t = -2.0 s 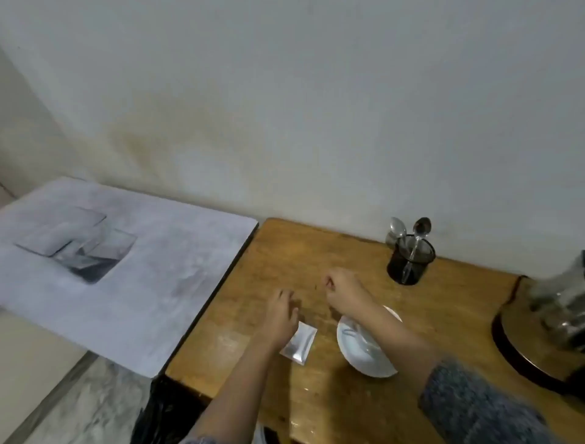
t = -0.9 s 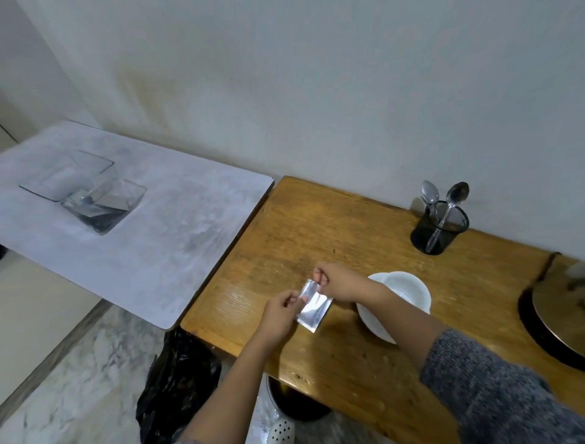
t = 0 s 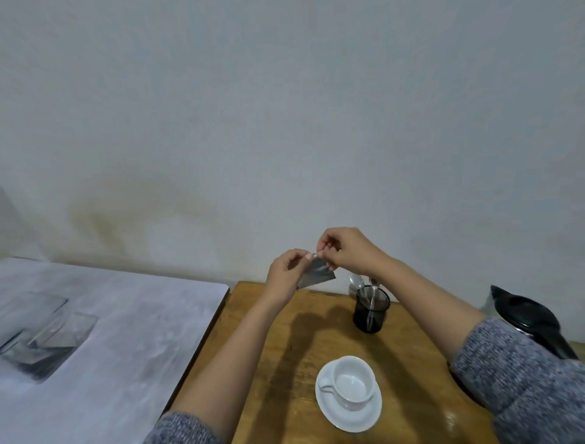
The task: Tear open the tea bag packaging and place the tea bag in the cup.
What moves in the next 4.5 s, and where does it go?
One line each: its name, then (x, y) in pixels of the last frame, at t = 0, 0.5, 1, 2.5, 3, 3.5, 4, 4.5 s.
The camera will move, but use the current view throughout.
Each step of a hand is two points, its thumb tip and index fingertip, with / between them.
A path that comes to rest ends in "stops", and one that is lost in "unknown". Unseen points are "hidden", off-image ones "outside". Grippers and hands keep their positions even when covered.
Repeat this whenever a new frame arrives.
silver foil sachet: (315, 273) (313, 270) (282, 265) (225, 329) (314, 309) (371, 337) (368, 365) (352, 370)
left hand: (310, 254)/(316, 260) (310, 251)/(314, 254) (280, 247)/(285, 250) (223, 310)/(228, 311) (310, 292)/(313, 294) (364, 337)/(363, 317) (356, 352)/(360, 353) (345, 368)/(347, 368)
right hand: (324, 252)/(319, 254) (318, 249)/(315, 254) (292, 258)/(289, 263) (264, 369)/(258, 371) (313, 319)/(313, 315) (377, 337)/(380, 334) (373, 358)/(373, 349) (358, 366)/(353, 361)

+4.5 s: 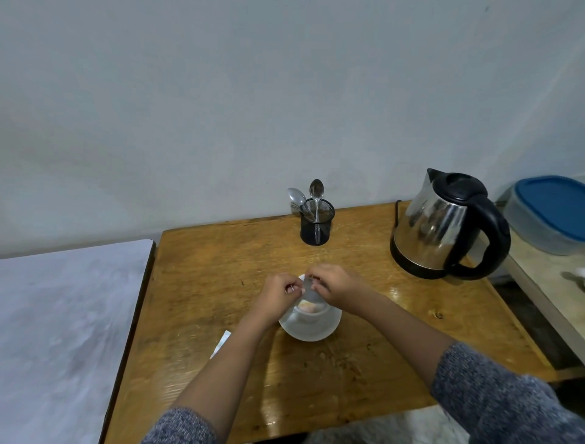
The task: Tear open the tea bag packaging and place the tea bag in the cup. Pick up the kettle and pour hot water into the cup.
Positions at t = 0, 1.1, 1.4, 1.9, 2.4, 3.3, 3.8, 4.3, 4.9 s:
silver foil sachet: (310, 288) (308, 285) (308, 288) (307, 290) (305, 288) (218, 336) (222, 357) (229, 350) (216, 356)
left hand: (302, 288)/(304, 287) (299, 283)/(300, 282) (299, 288)/(301, 285) (296, 284)/(301, 282) (290, 286)/(292, 295) (200, 351)/(208, 351) (208, 366)/(209, 356) (222, 353)/(217, 341) (290, 301)/(296, 299)
right hand: (315, 283)/(308, 279) (314, 285)/(316, 283) (312, 285)/(319, 281) (320, 282)/(316, 283) (315, 284)/(321, 294) (236, 328)/(227, 332) (235, 355)/(230, 349) (276, 321)/(263, 311) (523, 210)/(514, 205)

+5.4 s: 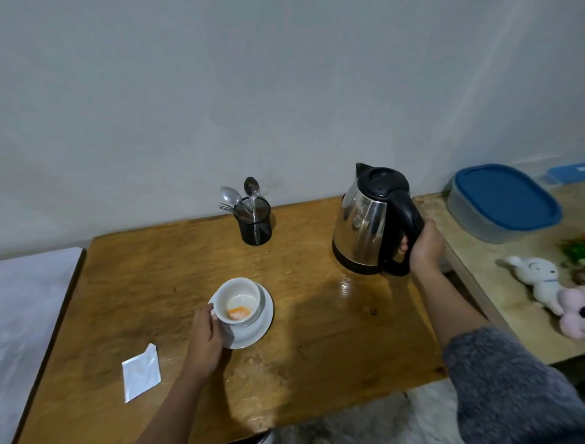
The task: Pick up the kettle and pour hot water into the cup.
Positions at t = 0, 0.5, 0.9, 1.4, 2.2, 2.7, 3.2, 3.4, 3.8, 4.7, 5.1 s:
steel electric kettle with black handle: (373, 222) (365, 217) (339, 213) (303, 269) (308, 281) (309, 284) stops
left hand: (219, 314)/(223, 305) (220, 313)/(227, 306) (213, 312)/(222, 312) (208, 313)/(214, 304) stops
right hand: (426, 218)/(408, 227) (419, 205)/(398, 217) (390, 178)/(369, 202) (312, 210)/(316, 244) (276, 226)/(289, 247) (277, 230)/(290, 252) (282, 229)/(293, 251) (282, 230)/(294, 251) (281, 231)/(293, 252) (277, 232)/(291, 252) (275, 231)/(288, 253)

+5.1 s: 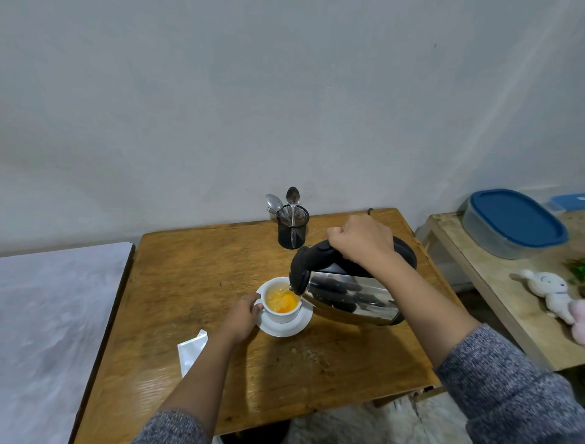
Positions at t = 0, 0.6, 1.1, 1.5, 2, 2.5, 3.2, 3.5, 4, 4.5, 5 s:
steel electric kettle with black handle: (348, 284) (351, 281) (353, 280) (354, 282) (352, 284) (351, 282) (352, 276) (369, 249) (402, 231) stops
right hand: (336, 227)/(346, 246) (337, 224)/(349, 240) (336, 224)/(348, 239) (337, 227)/(348, 241) (336, 228)/(347, 244) (336, 227)/(349, 243) (377, 217)/(382, 241) (432, 221)/(417, 233) (468, 224)/(451, 232) (462, 231)/(451, 236) (467, 231)/(451, 238)

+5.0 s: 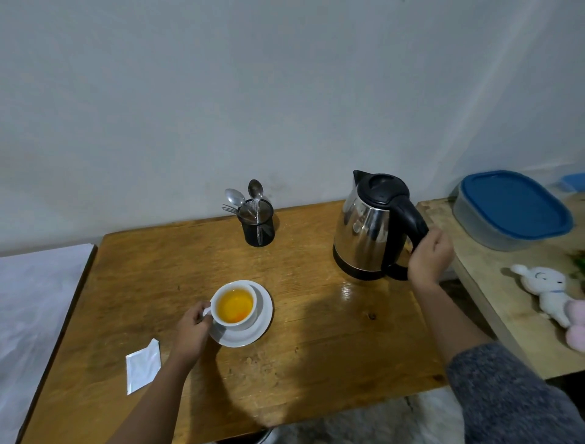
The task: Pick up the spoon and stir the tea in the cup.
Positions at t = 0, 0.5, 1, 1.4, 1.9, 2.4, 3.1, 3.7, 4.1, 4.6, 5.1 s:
metal spoon: (258, 208) (258, 208) (256, 206) (258, 207) (247, 169) (225, 234) (233, 296) (232, 298) (238, 293) (228, 297) (240, 291)
right hand: (437, 229)/(419, 237) (319, 202)/(313, 196) (251, 214)/(252, 214) (257, 221)/(258, 217) (242, 177)/(240, 181) (239, 227)/(239, 231) (224, 290)/(225, 290) (224, 288)/(225, 292) (226, 281)/(229, 283) (213, 289)/(217, 292) (227, 283)/(230, 284)

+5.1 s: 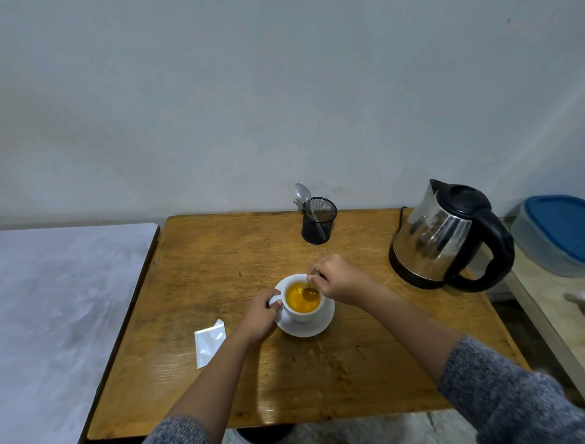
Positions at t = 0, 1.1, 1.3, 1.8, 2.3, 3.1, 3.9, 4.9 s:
metal spoon: (314, 283) (297, 288) (301, 278) (299, 295) (312, 283) (323, 275) (360, 274) (347, 301)
right hand: (308, 273)/(307, 275) (291, 281)/(296, 289) (294, 269)/(293, 271) (295, 286)/(300, 293) (307, 274)/(306, 276) (326, 267)/(323, 272) (374, 292)/(371, 285) (348, 324)/(348, 316)

